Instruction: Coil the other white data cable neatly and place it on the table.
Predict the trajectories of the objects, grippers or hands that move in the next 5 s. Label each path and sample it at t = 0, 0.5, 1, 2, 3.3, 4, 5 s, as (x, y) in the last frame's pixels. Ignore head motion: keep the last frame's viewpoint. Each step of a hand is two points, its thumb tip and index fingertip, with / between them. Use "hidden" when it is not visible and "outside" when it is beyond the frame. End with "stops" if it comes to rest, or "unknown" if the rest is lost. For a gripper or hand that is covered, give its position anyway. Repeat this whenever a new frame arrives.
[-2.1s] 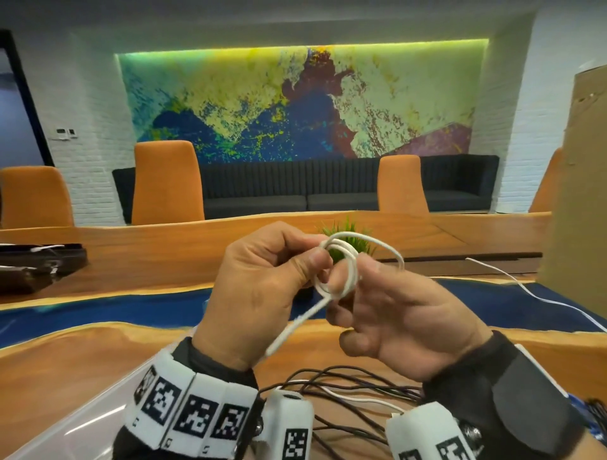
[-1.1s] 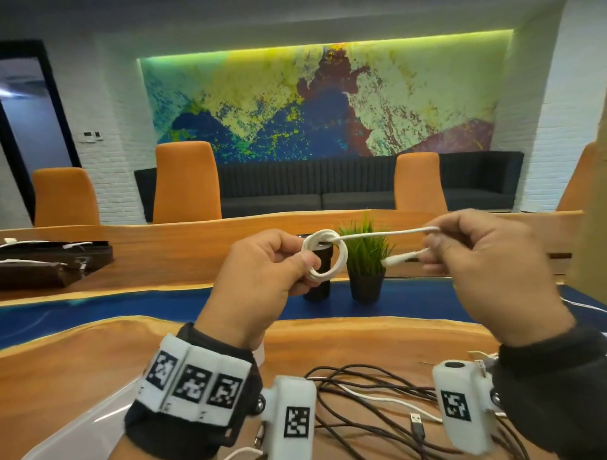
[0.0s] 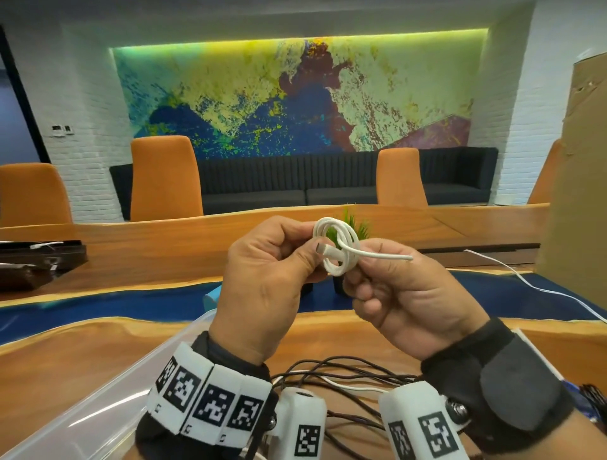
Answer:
white USB data cable: (336, 247) (295, 219) (334, 261) (339, 267) (350, 278) (333, 261) (333, 302)
left hand: (322, 243)/(326, 229) (281, 219)/(280, 212) (324, 241)/(329, 243) (337, 259)/(336, 245) (338, 260)/(345, 253) (318, 244)/(321, 241) (316, 276)/(333, 278)
right hand: (357, 258)/(337, 254) (336, 278)/(322, 265) (358, 251)/(348, 258) (355, 263)/(352, 280) (356, 251)/(338, 261) (336, 269)/(330, 257) (363, 295)/(338, 284)

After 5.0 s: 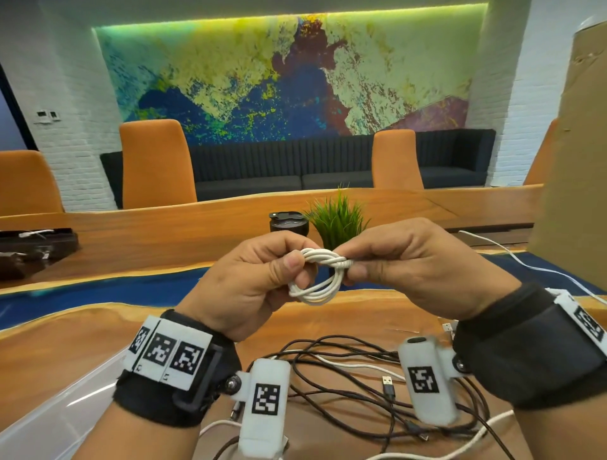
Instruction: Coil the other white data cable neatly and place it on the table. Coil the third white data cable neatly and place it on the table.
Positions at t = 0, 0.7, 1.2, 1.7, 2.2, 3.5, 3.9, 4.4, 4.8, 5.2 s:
white USB data cable: (320, 275) (337, 263) (391, 262) outside (598, 449) stops
white USB data cable: (365, 367) (365, 367) (365, 367) (365, 367) outside (332, 164) (380, 147) hidden hidden hidden
left hand: (304, 253)/(322, 255) (324, 244)/(340, 250) (350, 257)/(355, 234) (412, 390)/(392, 355) (247, 386)/(254, 383) (225, 340)/(227, 355) (253, 344)/(260, 350) unknown
right hand: (352, 271)/(327, 260) (363, 257)/(345, 251) (417, 248)/(406, 250) outside (588, 405)/outside (414, 102)/(397, 105) (421, 83)/(394, 78) unknown

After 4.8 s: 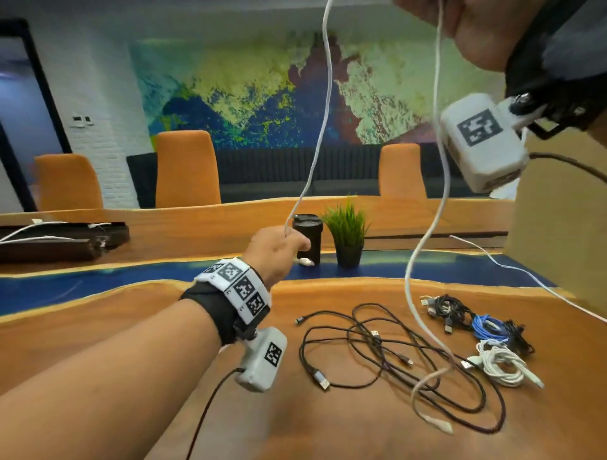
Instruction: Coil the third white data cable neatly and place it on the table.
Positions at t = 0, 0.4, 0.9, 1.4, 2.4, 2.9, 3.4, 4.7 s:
white USB data cable: hidden hidden (389, 147) (345, 122) (353, 161) (355, 193) (336, 177) (311, 176)

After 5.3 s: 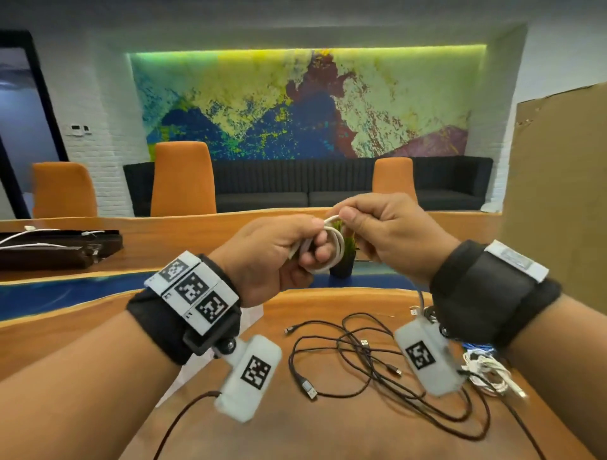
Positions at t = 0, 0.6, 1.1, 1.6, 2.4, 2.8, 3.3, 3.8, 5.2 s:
white USB data cable: (327, 247) (330, 244) (333, 245) (336, 244) (291, 227) (311, 234) (330, 240) (301, 230) (319, 233)
left hand: (320, 222)/(322, 240) (322, 225)/(328, 245) (320, 226)/(328, 246) (326, 239)/(337, 245) (280, 219)/(290, 222) (299, 226)/(308, 232) (319, 232)/(329, 231) (293, 223)/(301, 221) (312, 225)/(323, 228)
right hand: (344, 211)/(330, 221) (331, 238)/(326, 239) (342, 236)/(329, 238) (344, 231)/(331, 236) (344, 250)/(334, 252) (362, 229)/(352, 229) (340, 237)/(321, 247) (368, 231)/(360, 237) (331, 236)/(319, 236)

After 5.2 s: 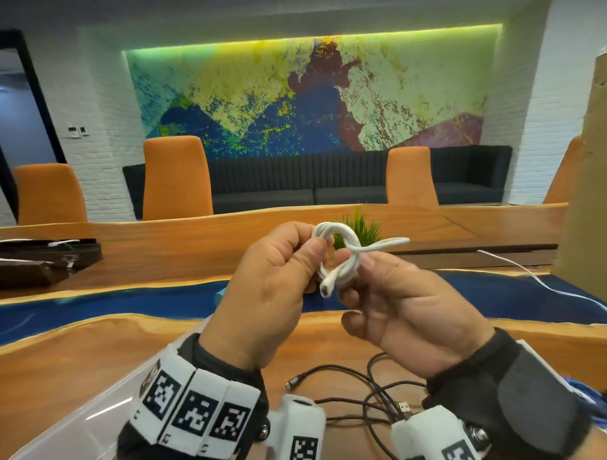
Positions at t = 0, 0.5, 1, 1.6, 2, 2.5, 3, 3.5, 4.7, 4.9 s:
white USB data cable: (337, 253) (299, 226) (356, 266) (344, 266) (336, 263) (341, 291) (359, 297) (360, 294) (350, 276) (353, 278)
left hand: (325, 240)/(343, 244) (276, 217)/(293, 231) (347, 243)/(362, 261) (331, 246)/(340, 246) (327, 248)/(316, 218) (344, 288)/(348, 281) (347, 270)/(355, 274) (357, 272)/(351, 268) (338, 261)/(348, 258) (338, 261)/(347, 259)
right hand: (359, 258)/(337, 258) (334, 289)/(320, 271) (352, 281)/(344, 295) (358, 279)/(340, 272) (346, 273)/(336, 260) (365, 262)/(354, 296) (363, 271)/(345, 273) (361, 272)/(354, 282) (354, 263)/(334, 257) (369, 258)/(342, 256)

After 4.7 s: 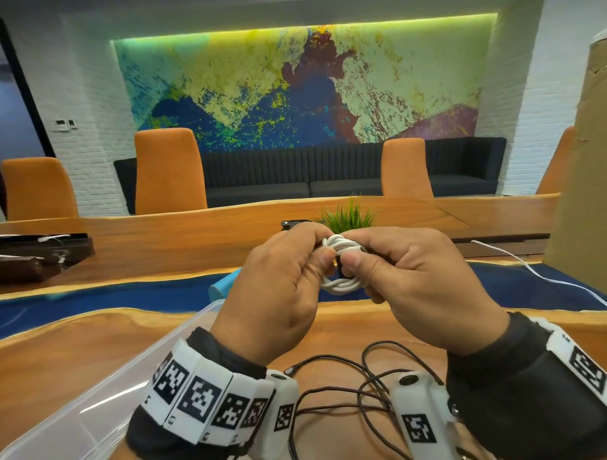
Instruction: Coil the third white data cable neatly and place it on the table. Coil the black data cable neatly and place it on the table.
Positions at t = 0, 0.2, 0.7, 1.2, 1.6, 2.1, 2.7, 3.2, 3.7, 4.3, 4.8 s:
white USB data cable: (341, 265) (344, 266) (342, 264) (356, 275) (343, 267) (471, 256) (606, 429) outside hidden hidden hidden
black USB data cable: (353, 391) (353, 391) (353, 391) (353, 391) (353, 391) (353, 391) (353, 391) (353, 391) outside (273, 356) (323, 291)
left hand: (330, 250)/(340, 247) (330, 250)/(339, 248) (329, 248)/(336, 238) (341, 259)/(345, 253) (329, 251)/(329, 243) (374, 302)/(368, 288) outside (295, 371)/(315, 361) outside (285, 237)/(286, 238) (327, 156)/(326, 127)
right hand: (346, 252)/(325, 246) (360, 247)/(333, 245) (352, 249)/(334, 249) (359, 238)/(350, 270) (349, 244)/(336, 253) (470, 233)/(467, 247) outside (574, 371)/(573, 375) outside/(429, 445) (436, 440)/(439, 430) (327, 381)/(327, 330)

